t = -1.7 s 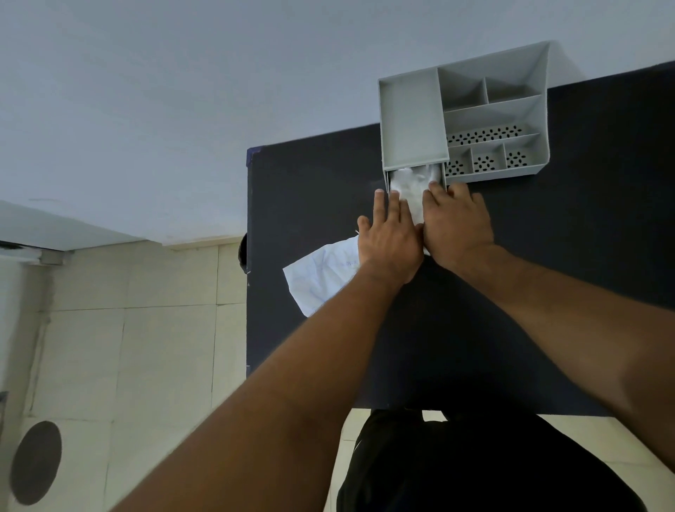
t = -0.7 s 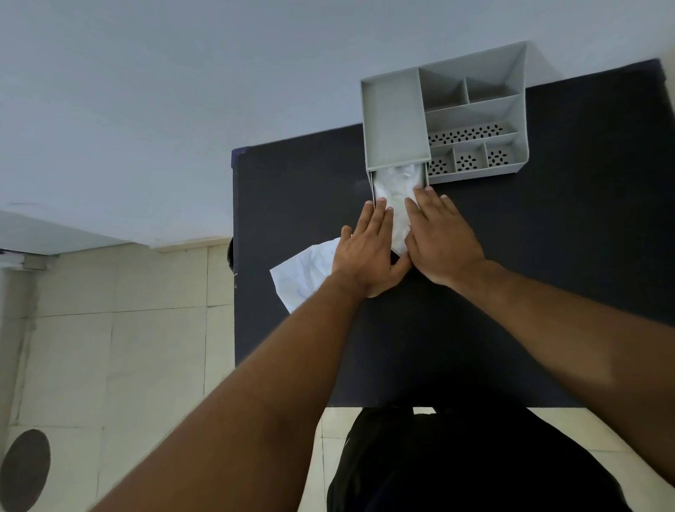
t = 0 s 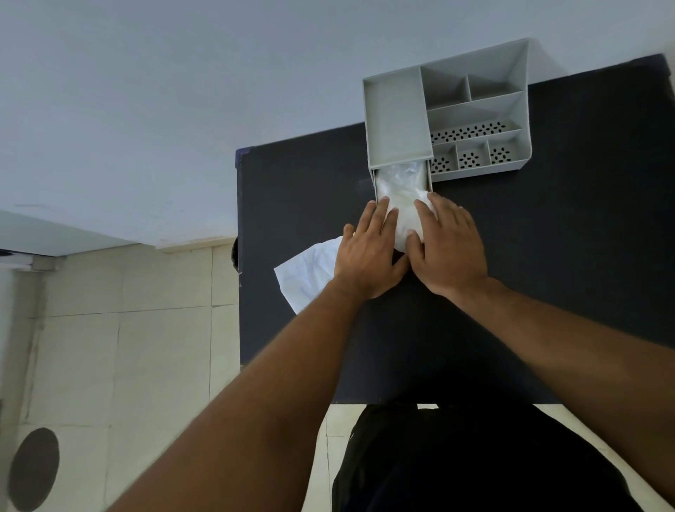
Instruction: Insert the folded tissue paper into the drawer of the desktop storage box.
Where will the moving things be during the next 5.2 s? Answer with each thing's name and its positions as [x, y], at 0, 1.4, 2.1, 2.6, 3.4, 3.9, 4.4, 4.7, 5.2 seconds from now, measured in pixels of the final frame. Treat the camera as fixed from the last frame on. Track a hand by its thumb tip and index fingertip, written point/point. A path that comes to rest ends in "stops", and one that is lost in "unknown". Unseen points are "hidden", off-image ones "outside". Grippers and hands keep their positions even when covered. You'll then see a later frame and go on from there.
folded white tissue bundle: [404, 205] [403, 205] [400, 197] [399, 198] [401, 192] stops
left hand: [408, 246]/[389, 211] [396, 244]/[387, 195] [386, 229]/[385, 185] [380, 226]/[387, 193] [394, 212]/[384, 208] [392, 216]/[389, 213] [387, 233]/[388, 210] [383, 238]/[381, 218] [387, 227]/[385, 222]
right hand: [413, 232]/[422, 205] [402, 252]/[412, 181] [396, 230]/[407, 170] [400, 238]/[410, 190] [409, 206]/[415, 200] [413, 226]/[410, 209] [403, 229]/[403, 202] [404, 230]/[403, 199] [411, 230]/[406, 220]

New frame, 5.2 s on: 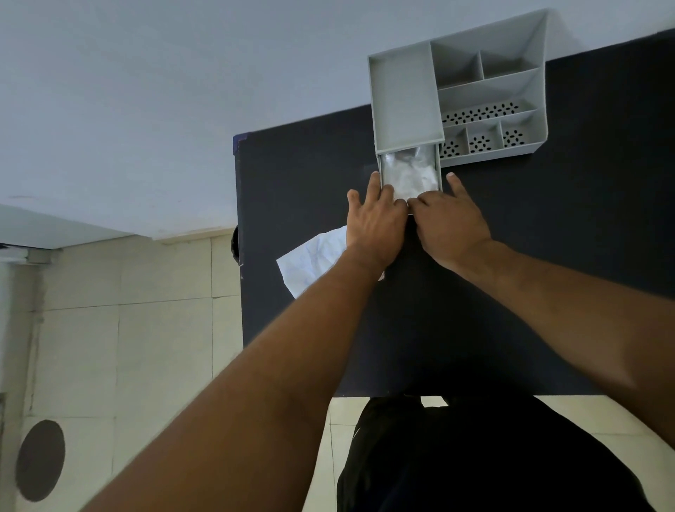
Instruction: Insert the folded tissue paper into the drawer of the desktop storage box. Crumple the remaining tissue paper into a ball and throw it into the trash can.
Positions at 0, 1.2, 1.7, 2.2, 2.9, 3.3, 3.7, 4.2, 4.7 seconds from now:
folded white tissue bundle: [410, 175] [411, 171] [410, 164] [411, 164] [413, 159] [412, 158] hidden hidden hidden
small gray plastic drawer: [410, 179] [412, 176] [411, 172] [411, 171] [416, 166] [412, 162] [409, 155] stops
loose white tissue sheet: [325, 261] [325, 261] [325, 261] [325, 261] [325, 261] [325, 261] [325, 261] [325, 261] [332, 273]
left hand: [395, 216]/[392, 211] [396, 209]/[399, 175] [396, 206]/[401, 168] [394, 200]/[399, 174] [400, 189]/[404, 162] [394, 184]/[401, 152] [385, 164]/[396, 120] [374, 233]/[357, 191] [323, 284]/[301, 274]
right hand: [420, 219]/[415, 208] [423, 207]/[420, 170] [418, 198]/[414, 163] [419, 206]/[419, 175] [421, 180]/[423, 172] [430, 167]/[428, 149] [431, 155]/[423, 116] [389, 221]/[385, 179] [331, 302]/[310, 256]

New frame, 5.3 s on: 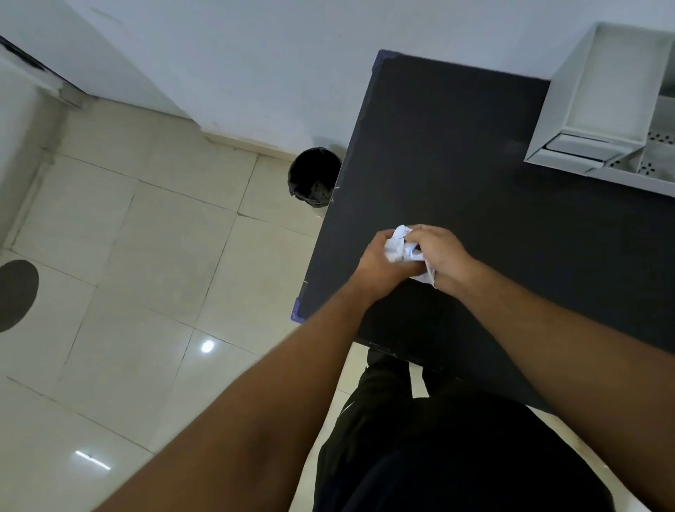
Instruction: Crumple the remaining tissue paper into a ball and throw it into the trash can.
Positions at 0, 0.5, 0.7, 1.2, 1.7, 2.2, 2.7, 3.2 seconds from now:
loose white tissue sheet: [406, 251] [350, 254] [321, 296] [159, 352] [87, 296] [127, 166] [225, 130] [293, 156]
left hand: [424, 265]/[402, 239] [341, 242]/[342, 242] [338, 293]/[337, 278] [199, 326]/[214, 323] [121, 289]/[125, 280] [152, 179]/[155, 190] [218, 146]/[233, 151] [264, 161]/[267, 152]
right hand: [407, 246]/[399, 243] [370, 251]/[362, 230] [322, 305]/[314, 254] [187, 322]/[166, 330] [133, 285]/[97, 276] [144, 188]/[145, 173] [241, 143]/[238, 144] [301, 169]/[303, 164]

